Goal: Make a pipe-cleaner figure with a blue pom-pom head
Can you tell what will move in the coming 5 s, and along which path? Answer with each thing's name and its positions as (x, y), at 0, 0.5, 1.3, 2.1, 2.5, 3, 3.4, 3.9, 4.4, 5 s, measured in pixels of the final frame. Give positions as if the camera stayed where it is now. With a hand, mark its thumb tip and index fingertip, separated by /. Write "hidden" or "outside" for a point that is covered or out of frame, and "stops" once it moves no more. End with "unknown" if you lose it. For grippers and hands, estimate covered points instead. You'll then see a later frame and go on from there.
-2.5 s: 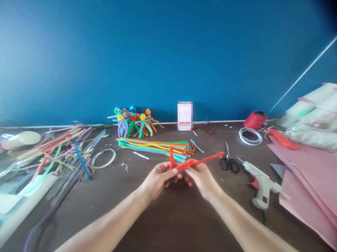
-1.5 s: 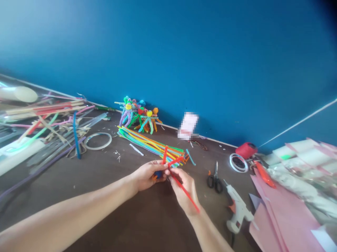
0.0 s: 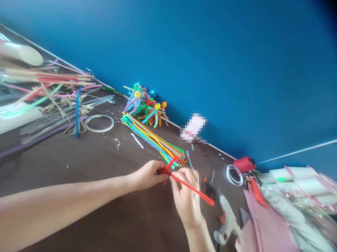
red, blue and orange pipe-cleaner figure: (166, 170) (169, 178) (166, 171) (167, 170) (167, 173) (168, 180) (169, 173) (166, 167) (166, 171) (169, 184)
left hand: (169, 177)/(168, 180) (168, 181)/(170, 182) (172, 171)/(168, 173) (168, 174)/(170, 176) (168, 178)/(168, 180) (168, 186)/(169, 184) (170, 175)/(168, 175) (168, 169)/(166, 170) (164, 174)/(166, 174) (170, 190)/(171, 188)
right hand: (174, 178)/(171, 176) (172, 180)/(172, 183) (172, 178)/(168, 175) (174, 179)/(171, 172) (173, 178)/(171, 181) (172, 182)/(173, 182) (176, 175)/(176, 177) (171, 179)/(168, 171) (172, 179)/(169, 175) (172, 182)/(173, 178)

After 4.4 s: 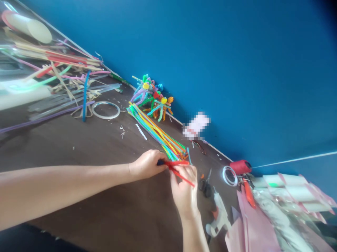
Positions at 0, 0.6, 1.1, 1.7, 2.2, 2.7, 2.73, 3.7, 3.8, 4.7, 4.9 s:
red, blue and orange pipe-cleaner figure: (168, 163) (171, 176) (171, 162) (169, 162) (168, 166) (170, 175) (170, 175) (170, 163) (169, 164) (169, 167) (170, 168)
left hand: (166, 166)/(167, 166) (172, 181)/(172, 179) (173, 163)/(169, 164) (170, 163)/(168, 165) (168, 169)/(169, 169) (168, 180)/(170, 180) (169, 180)/(170, 180) (173, 163)/(167, 164) (173, 165)/(168, 165) (169, 168)/(167, 169) (166, 169)/(168, 171)
right hand: (174, 171)/(171, 167) (174, 174)/(174, 171) (177, 166)/(176, 168) (171, 172)/(167, 169) (175, 173)/(171, 171) (173, 176)/(174, 174) (173, 176)/(174, 174) (173, 171)/(167, 173) (172, 173)/(167, 175) (173, 177)/(169, 179) (175, 176)/(172, 175)

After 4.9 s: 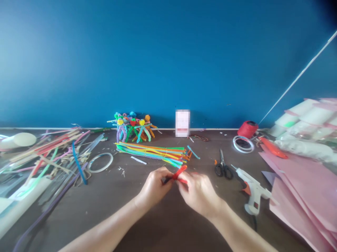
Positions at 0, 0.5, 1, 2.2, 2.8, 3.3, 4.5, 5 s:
red, blue and orange pipe-cleaner figure: (174, 176) (179, 191) (172, 173) (175, 187) (173, 175) (173, 179) (175, 181) (173, 176)
left hand: (172, 180)/(175, 180) (179, 195)/(179, 196) (172, 171)/(170, 174) (176, 188)/(174, 188) (174, 173)/(170, 176) (177, 179)/(174, 181) (176, 179)/(174, 178) (175, 175)/(173, 175)

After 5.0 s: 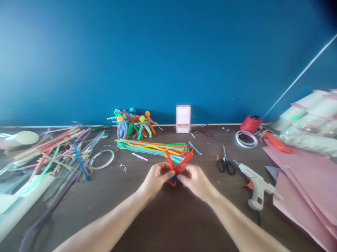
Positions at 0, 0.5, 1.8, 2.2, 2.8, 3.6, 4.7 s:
left hand: (177, 171)/(174, 172) (175, 171)/(175, 171) (176, 171)/(176, 171) (172, 167)/(171, 170) (171, 170)/(171, 173) (172, 175)/(172, 177) (172, 181)/(176, 180)

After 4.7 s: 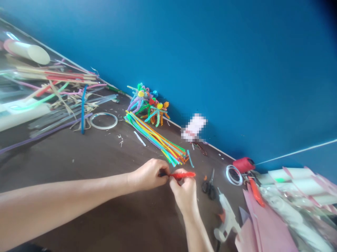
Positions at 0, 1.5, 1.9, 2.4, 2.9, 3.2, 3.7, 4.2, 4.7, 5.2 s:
red, blue and orange pipe-cleaner figure: (171, 175) (173, 167) (172, 168) (174, 170) (173, 169) (175, 170) (174, 180) (172, 167) (172, 168) (168, 164)
left hand: (165, 178)/(168, 179) (171, 164)/(169, 167) (172, 169)/(169, 164) (174, 169)/(172, 170) (173, 168)/(168, 169) (173, 169)/(169, 170) (172, 180)/(169, 179) (171, 166)/(166, 167) (171, 167)/(166, 167) (170, 165)/(166, 164)
right hand: (172, 177)/(171, 178) (174, 172)/(176, 166) (174, 172)/(173, 169) (180, 170)/(178, 173) (180, 171)/(177, 173) (181, 171)/(179, 175) (179, 181)/(181, 179) (180, 170)/(177, 170) (180, 171)/(176, 166) (194, 174)/(190, 167)

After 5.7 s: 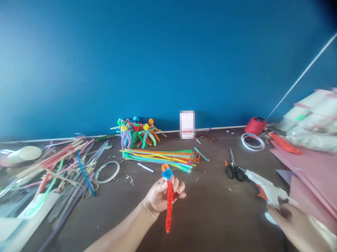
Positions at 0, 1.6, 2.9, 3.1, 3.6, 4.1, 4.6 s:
red, blue and orange pipe-cleaner figure: (169, 184) (177, 179) (180, 176) (180, 177) (183, 178) (184, 177) (186, 178)
white hot glue gun: (269, 190) (257, 174) (251, 176) stops
left hand: (169, 184)/(169, 189) (176, 177)/(177, 182) (177, 174)/(178, 176) (178, 175)/(179, 178) (182, 179)/(179, 183) (181, 177)/(183, 174) (185, 182)/(184, 172)
right hand: (267, 205)/(281, 222) (253, 178)/(258, 176) (188, 180)/(180, 174) (187, 179)/(181, 176) (184, 181)/(182, 180) (185, 175)/(183, 176) (186, 176)/(187, 177)

